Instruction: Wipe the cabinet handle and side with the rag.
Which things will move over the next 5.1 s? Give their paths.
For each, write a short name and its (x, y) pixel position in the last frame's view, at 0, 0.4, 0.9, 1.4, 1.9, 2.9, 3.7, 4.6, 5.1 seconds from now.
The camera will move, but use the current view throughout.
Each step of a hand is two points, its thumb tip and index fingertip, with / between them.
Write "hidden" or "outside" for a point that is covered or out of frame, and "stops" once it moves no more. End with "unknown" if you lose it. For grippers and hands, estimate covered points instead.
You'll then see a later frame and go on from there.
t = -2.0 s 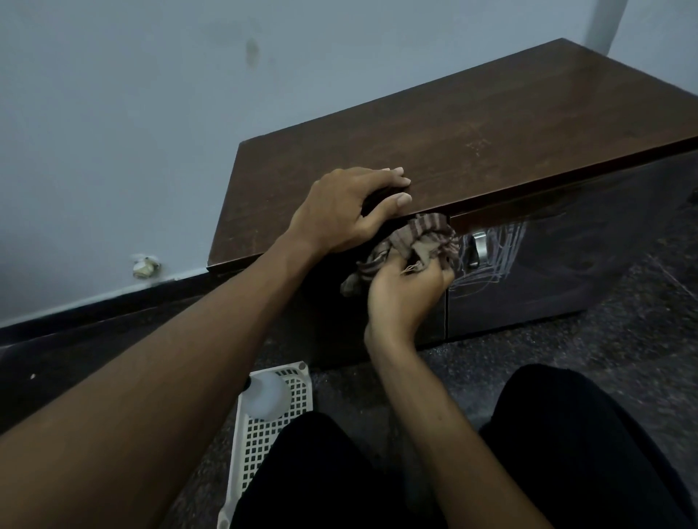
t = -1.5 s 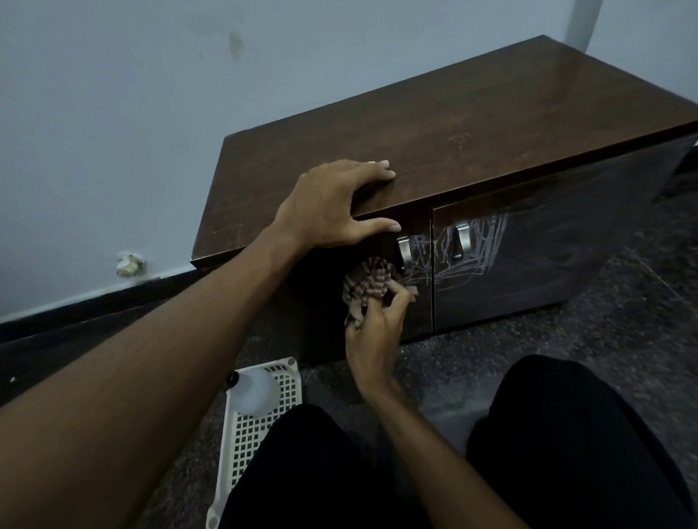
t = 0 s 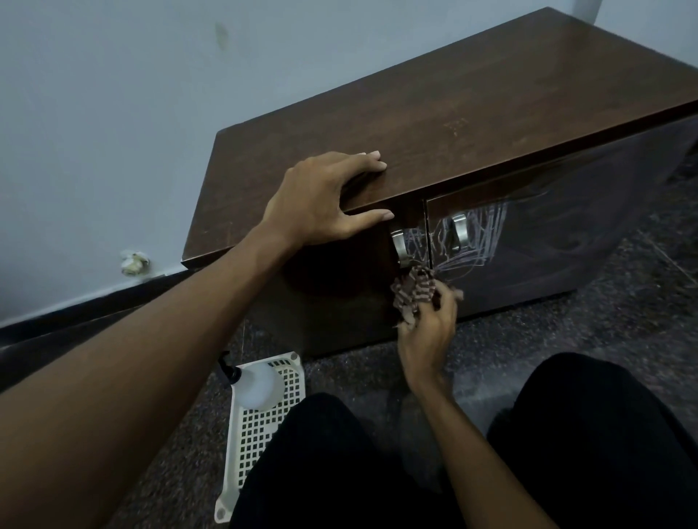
brown checkered rag: (414, 290) (387, 300) (334, 306) (279, 312) (318, 315) (425, 251) (419, 245) (419, 239) (421, 275)
right hand: (402, 315)/(408, 295) (389, 315)/(393, 293) unknown

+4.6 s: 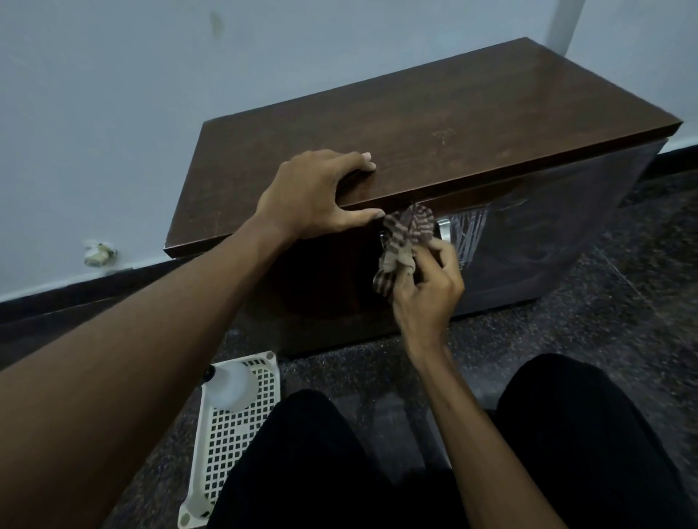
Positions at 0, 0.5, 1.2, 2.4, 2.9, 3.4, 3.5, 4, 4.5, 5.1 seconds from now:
brown checkered rag: (406, 240) (404, 276) (404, 261) (349, 268) (357, 272) (361, 276) (359, 282) (398, 282) (391, 235) (393, 239)
right hand: (409, 257)/(405, 243) (401, 285)/(398, 275) (407, 288)/(390, 260) (364, 251)/(361, 261) (354, 283)/(354, 276) (356, 296)/(352, 290) (350, 305)/(346, 299) (396, 291)/(407, 278) (398, 250)/(399, 234) (404, 258)/(399, 239)

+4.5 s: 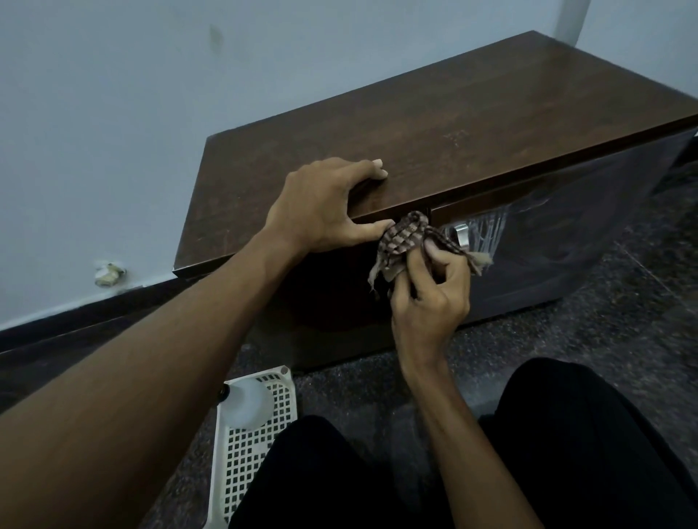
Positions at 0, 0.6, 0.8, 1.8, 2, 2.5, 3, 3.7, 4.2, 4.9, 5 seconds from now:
brown checkered rag: (407, 243) (409, 247) (402, 251) (421, 259) (420, 286) (341, 335) (482, 294) (423, 307) (512, 275) (482, 281) (530, 267)
right hand: (415, 259)/(415, 242) (422, 266)/(416, 247) (419, 273)/(408, 248) (429, 282)/(430, 260) (422, 297)/(424, 287) (347, 342)/(350, 328) (490, 294)/(496, 297) (425, 307)/(436, 304) (517, 280)/(522, 270) (492, 280)/(494, 281) (535, 264)/(540, 260)

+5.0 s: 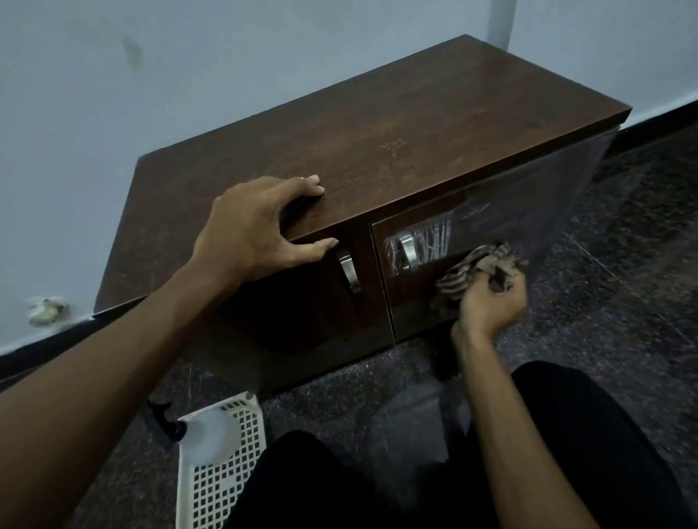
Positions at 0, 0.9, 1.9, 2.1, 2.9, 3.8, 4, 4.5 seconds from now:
brown checkered rag: (481, 270) (460, 248) (515, 265) (532, 228) (439, 254) (459, 265) (475, 232) (437, 271)
right hand: (486, 267)/(490, 263) (456, 258)/(462, 255) (519, 270)/(521, 260) (528, 239)/(532, 234) (451, 267)/(439, 251) (470, 281)/(460, 270) (481, 250)/(478, 239) (447, 283)/(438, 277)

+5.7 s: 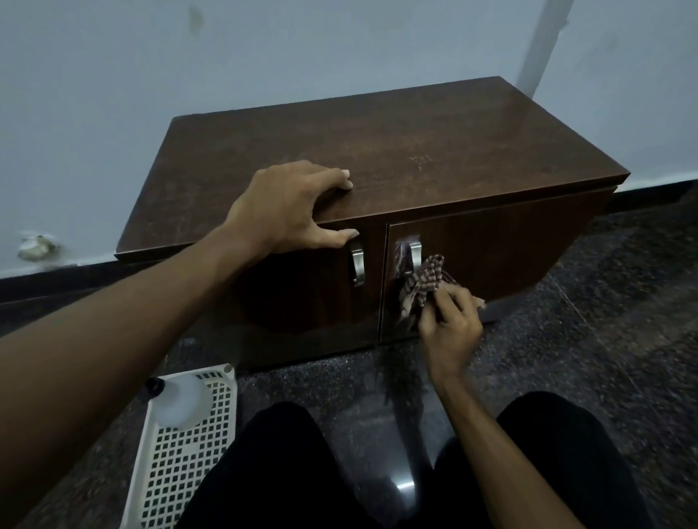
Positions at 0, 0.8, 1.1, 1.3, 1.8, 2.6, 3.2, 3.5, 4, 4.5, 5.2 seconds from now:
brown checkered rag: (425, 282) (375, 269) (381, 287) (374, 280) (376, 273) (378, 285) (379, 274) (381, 284) (380, 277) (383, 285) (379, 266)
right hand: (436, 298)/(432, 284) (390, 262)/(382, 265) (375, 302)/(395, 278) (382, 279)/(380, 266) (384, 275)/(379, 266) (382, 288)/(385, 269) (381, 280)/(381, 263) (380, 291)/(384, 271) (378, 286)/(381, 262) (384, 295)/(386, 273) (385, 269)/(384, 255)

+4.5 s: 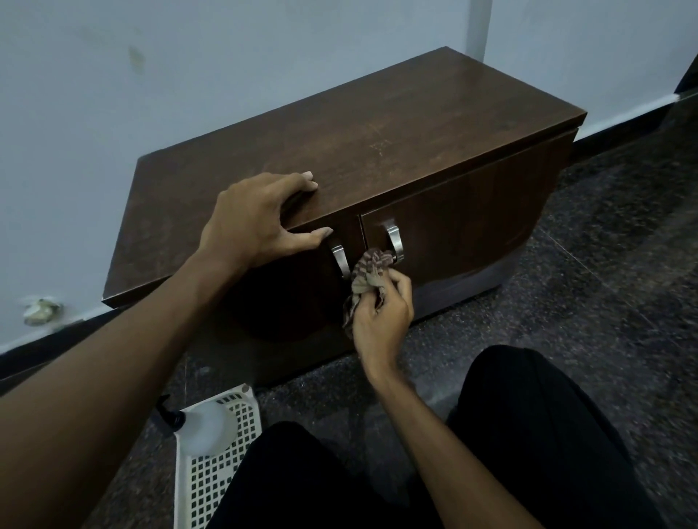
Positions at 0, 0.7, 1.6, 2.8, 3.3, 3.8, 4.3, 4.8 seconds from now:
brown checkered rag: (370, 275) (360, 257) (380, 290) (396, 248) (390, 266) (381, 239) (383, 241) (424, 235)
right hand: (372, 284)/(370, 263) (367, 259)/(363, 246) (387, 292)/(384, 278) (393, 261)/(401, 238) (395, 277)/(400, 252) (387, 244)/(390, 229) (392, 237)/(394, 219) (431, 233)/(430, 213)

